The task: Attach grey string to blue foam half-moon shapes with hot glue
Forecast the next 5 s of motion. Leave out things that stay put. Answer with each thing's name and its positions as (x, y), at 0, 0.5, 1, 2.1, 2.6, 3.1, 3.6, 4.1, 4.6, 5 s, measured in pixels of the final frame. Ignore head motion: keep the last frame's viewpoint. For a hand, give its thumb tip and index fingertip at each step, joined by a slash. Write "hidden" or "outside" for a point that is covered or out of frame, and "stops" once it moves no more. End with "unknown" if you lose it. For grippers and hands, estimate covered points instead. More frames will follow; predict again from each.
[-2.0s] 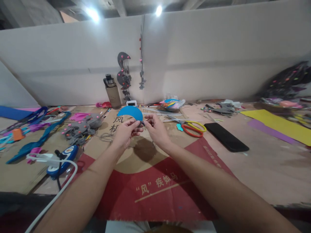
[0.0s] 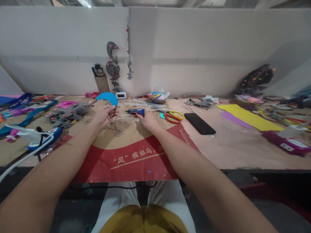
blue foam half-moon: (108, 96) (109, 95) (113, 101) (113, 102) (113, 102) (113, 102) (112, 102) (109, 101) (111, 100) (114, 98)
blue hot glue gun: (138, 112) (139, 110) hidden (128, 109) (129, 109) (128, 109) (128, 109) (128, 107) (131, 109) (117, 110)
left hand: (115, 107)/(115, 108) (116, 106)/(116, 107) (120, 112)/(119, 113) (120, 112)/(119, 115) (121, 112)/(119, 115) (121, 112)/(119, 115) (120, 111)/(119, 114) (118, 110)/(117, 112) stops

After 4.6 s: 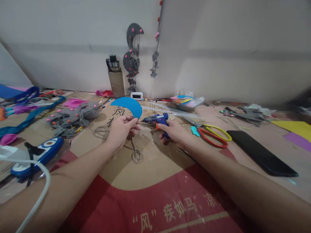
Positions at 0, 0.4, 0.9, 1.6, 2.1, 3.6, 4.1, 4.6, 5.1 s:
blue foam half-moon: (129, 103) (134, 101) (133, 100) (134, 102) (137, 104) stops
grey string: (136, 151) (137, 143) (147, 148) (150, 151) (149, 153) stops
blue hot glue gun: (158, 120) (144, 126) stops
right hand: (157, 124)/(159, 127) (144, 126)/(147, 118) (145, 118)/(142, 122) (148, 123)/(146, 122) (146, 117)/(144, 122) (145, 125)/(142, 129) (147, 123)/(144, 128) (142, 126)/(140, 130) (147, 124)/(146, 129)

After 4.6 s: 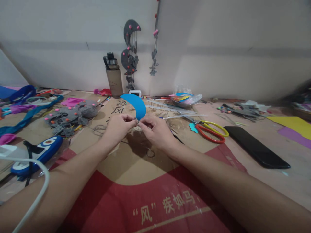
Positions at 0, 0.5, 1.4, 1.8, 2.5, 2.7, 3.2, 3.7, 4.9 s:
blue foam half-moon: (136, 102) (136, 101) (135, 101) (135, 98) (136, 105) (137, 105) (152, 98) (132, 85) (117, 80)
grey string: (148, 150) (147, 150) (147, 150) (146, 149) (148, 151) (148, 150) (149, 147) (135, 127) (128, 146)
blue hot glue gun: (143, 123) (143, 123) (143, 123) (143, 123) (143, 123) (143, 123) (143, 123) (143, 123) (153, 118)
left hand: (138, 121)/(137, 123) (139, 121)/(138, 123) (142, 119)/(141, 123) (142, 116)/(140, 121) (143, 121)/(141, 124) (144, 120)/(142, 122) (145, 118)/(143, 120) (127, 105)/(126, 105) (110, 97)/(113, 97)
right hand: (141, 123)/(139, 127) (146, 122)/(144, 126) (144, 120)/(143, 124) (147, 117)/(146, 113) (142, 116)/(145, 117) (143, 116)/(148, 118) (145, 114)/(149, 119) (141, 127)/(139, 132) (153, 121)/(154, 120)

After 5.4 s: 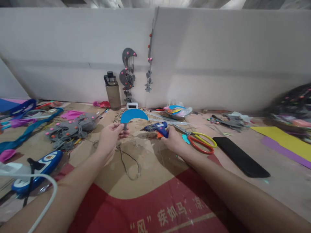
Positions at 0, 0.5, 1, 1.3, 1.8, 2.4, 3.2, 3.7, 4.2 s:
blue foam half-moon: (132, 114) (130, 114) (136, 121) (136, 121) (137, 122) (135, 122) (133, 118) (133, 113) (133, 111)
blue hot glue gun: (158, 127) (156, 128) (147, 131) (147, 131) (147, 131) (147, 131) (150, 133) (152, 135) (152, 135)
left hand: (126, 124)/(126, 127) (124, 126)/(124, 126) (131, 130)/(129, 132) (132, 130)/(129, 133) (133, 130)/(130, 133) (131, 130)/(129, 133) (128, 127)/(128, 130) (124, 124)/(123, 125) (124, 122)/(123, 123)
right hand: (162, 138)/(163, 133) (156, 137)/(157, 136) (147, 139)/(146, 134) (147, 140)/(147, 132) stops

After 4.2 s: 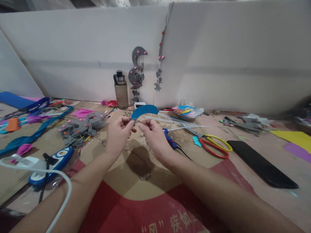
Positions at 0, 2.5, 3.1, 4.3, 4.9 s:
blue foam half-moon: (144, 109) (124, 111) (128, 105) (132, 111) (132, 111)
blue hot glue gun: (168, 136) (168, 136) (159, 134) (160, 124) (161, 125)
left hand: (134, 120)/(133, 121) (132, 120)/(132, 124) (136, 121)/(135, 124) (141, 126)/(139, 129) (140, 125)/(138, 129)
right hand: (139, 124)/(141, 125) (139, 137)/(135, 136) (166, 140)/(168, 138) (159, 136)/(160, 131) (162, 136)/(161, 128)

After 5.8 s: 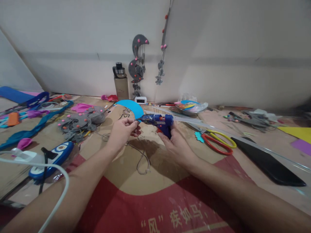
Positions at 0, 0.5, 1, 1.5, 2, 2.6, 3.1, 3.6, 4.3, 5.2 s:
blue foam half-moon: (132, 106) (130, 103) (128, 102) (131, 101) (131, 100) (131, 99) (131, 98) (135, 103) (146, 105) (134, 103)
blue hot glue gun: (161, 121) (162, 121) (166, 125) (171, 130) (171, 130) (171, 130) (171, 130) (171, 130) (171, 130) (162, 127)
left hand: (141, 121)/(137, 125) (139, 120)/(136, 123) (136, 118)/(135, 121) (135, 118)/(135, 119) (139, 118)/(140, 120) (139, 117)/(140, 119) (139, 117)/(140, 119) (139, 118)/(137, 119) (137, 119)/(140, 121) (125, 113)/(128, 116)

